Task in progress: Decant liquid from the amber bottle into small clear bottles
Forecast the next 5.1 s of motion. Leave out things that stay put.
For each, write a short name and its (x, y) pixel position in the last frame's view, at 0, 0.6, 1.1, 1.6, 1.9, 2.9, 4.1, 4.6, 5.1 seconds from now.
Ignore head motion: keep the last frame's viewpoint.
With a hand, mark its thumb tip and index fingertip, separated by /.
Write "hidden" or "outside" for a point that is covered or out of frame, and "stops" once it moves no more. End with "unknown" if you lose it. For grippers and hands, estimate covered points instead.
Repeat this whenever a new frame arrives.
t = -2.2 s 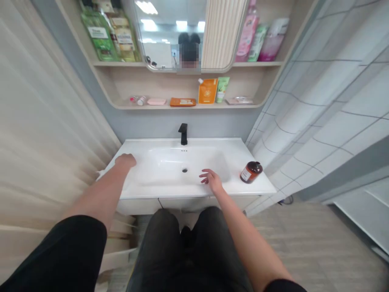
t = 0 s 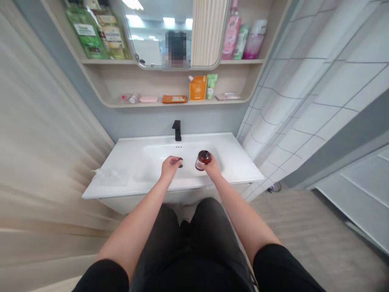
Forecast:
amber bottle with white label: (203, 160) (188, 164) (188, 164) (186, 165) (188, 164) (117, 158) stops
small black bottle cap: (181, 160) (183, 157) (186, 159) hidden hidden hidden (108, 150) stops
small clear bottle: (122, 176) (122, 176) (122, 176) (122, 176) (122, 176) (122, 176) hidden (129, 175) (182, 167)
left hand: (182, 160)/(178, 160) (186, 159)/(187, 155) (187, 161)/(189, 157) (187, 159)/(187, 157) (187, 159)/(184, 159) (118, 149)/(113, 150) (141, 168)/(141, 159) (128, 181)/(132, 171) (183, 170)/(181, 164)
right hand: (198, 163)/(203, 154) (183, 170)/(186, 159) (183, 171)/(186, 160) (182, 172)/(185, 160) (183, 171)/(186, 159) (185, 164)/(185, 159) (207, 170)/(206, 170) (207, 169)/(206, 170) (179, 175)/(180, 160)

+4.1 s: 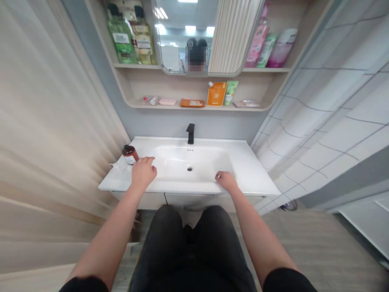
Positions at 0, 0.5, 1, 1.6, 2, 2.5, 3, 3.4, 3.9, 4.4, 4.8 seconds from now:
small clear bottle: hidden (142, 174) (193, 172) (194, 174) (194, 175) (194, 175) (195, 175) (195, 173) (196, 173) (196, 171) (196, 170)
white pump top with tube: hidden hidden (189, 168) (190, 169) (190, 169) (190, 169) (191, 168) (188, 168) (190, 168) (186, 164) (181, 162)
left hand: (154, 168)/(155, 159) (141, 179)/(145, 170) (194, 175)/(192, 168) (192, 173)/(189, 169) (192, 174)/(189, 169) (192, 174)/(189, 169) (192, 174)/(191, 168) (191, 172)/(189, 168) (193, 168)/(185, 171) (186, 165)/(184, 167) (182, 164)/(180, 164)
right hand: (217, 177)/(216, 178) (217, 177)/(216, 177) (189, 180)/(191, 164) (188, 183)/(192, 169) (188, 183)/(192, 170) (188, 183)/(192, 170) (188, 183)/(192, 170) (188, 181)/(192, 167) (191, 179)/(194, 166) (191, 179)/(194, 165) (191, 176)/(196, 164)

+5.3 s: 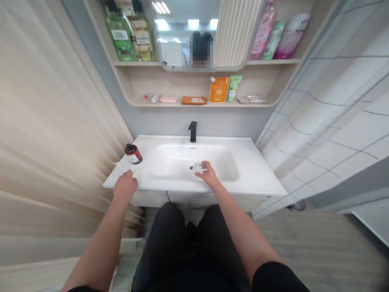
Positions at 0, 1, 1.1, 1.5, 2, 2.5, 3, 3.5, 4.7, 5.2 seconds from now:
amber bottle with white label: (134, 154) (134, 154) (134, 154) (134, 154) (136, 154) (186, 163) (198, 171) (195, 175) stops
small black bottle cap: (129, 146) (129, 146) (129, 146) (129, 146) (154, 151) (180, 156) (196, 165) (192, 167) (192, 166) (191, 160)
small clear bottle: (199, 168) (219, 164) (238, 163) (253, 167) (250, 169) stops
left hand: (134, 178)/(133, 176) (136, 178)/(134, 173) (143, 177)/(143, 172) (141, 155)/(137, 148) (141, 153)/(134, 145) (189, 164)/(183, 154) (199, 171)/(200, 161) (198, 168)/(198, 165) (199, 167)/(198, 163) (193, 162)/(193, 158)
right hand: (195, 173)/(201, 163) (213, 166)/(224, 161) (231, 164)/(244, 163) (245, 168)/(260, 166) (241, 173)/(247, 166) (190, 177)/(194, 161) (191, 184)/(192, 172) stops

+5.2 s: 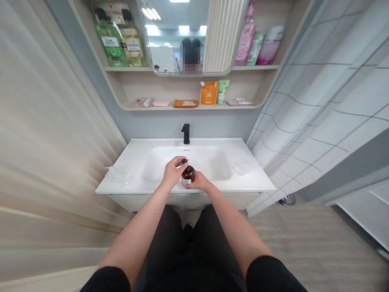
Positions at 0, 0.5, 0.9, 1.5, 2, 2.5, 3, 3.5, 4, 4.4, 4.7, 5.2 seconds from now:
amber bottle with white label: (188, 177) (188, 176) (188, 175) (188, 174) (182, 171) (173, 168) (173, 168) (173, 168) (176, 167) (180, 169) stops
small black bottle cap: (184, 161) (164, 162) (151, 162) (134, 162) stops
small clear bottle: (243, 168) (243, 168) (243, 168) (243, 168) (243, 168) (243, 168) (246, 169) (200, 167) (195, 170) stops
left hand: (186, 163)/(186, 159) (139, 161)/(137, 160) (142, 159)/(138, 158) (187, 178)/(184, 166) (186, 174)/(181, 166) (179, 170)/(172, 163) (179, 171)/(173, 163) (179, 171)/(173, 163) (181, 172)/(176, 162) (183, 175)/(181, 164) (182, 176)/(181, 164) (180, 174)/(180, 163)
right hand: (184, 187)/(185, 175) (185, 188)/(185, 177) (185, 188)/(186, 177) (184, 186)/(185, 176) (184, 184)/(187, 164) (210, 170)/(210, 167) (238, 171)/(257, 164) (198, 171)/(202, 161) (193, 176)/(194, 164) stops

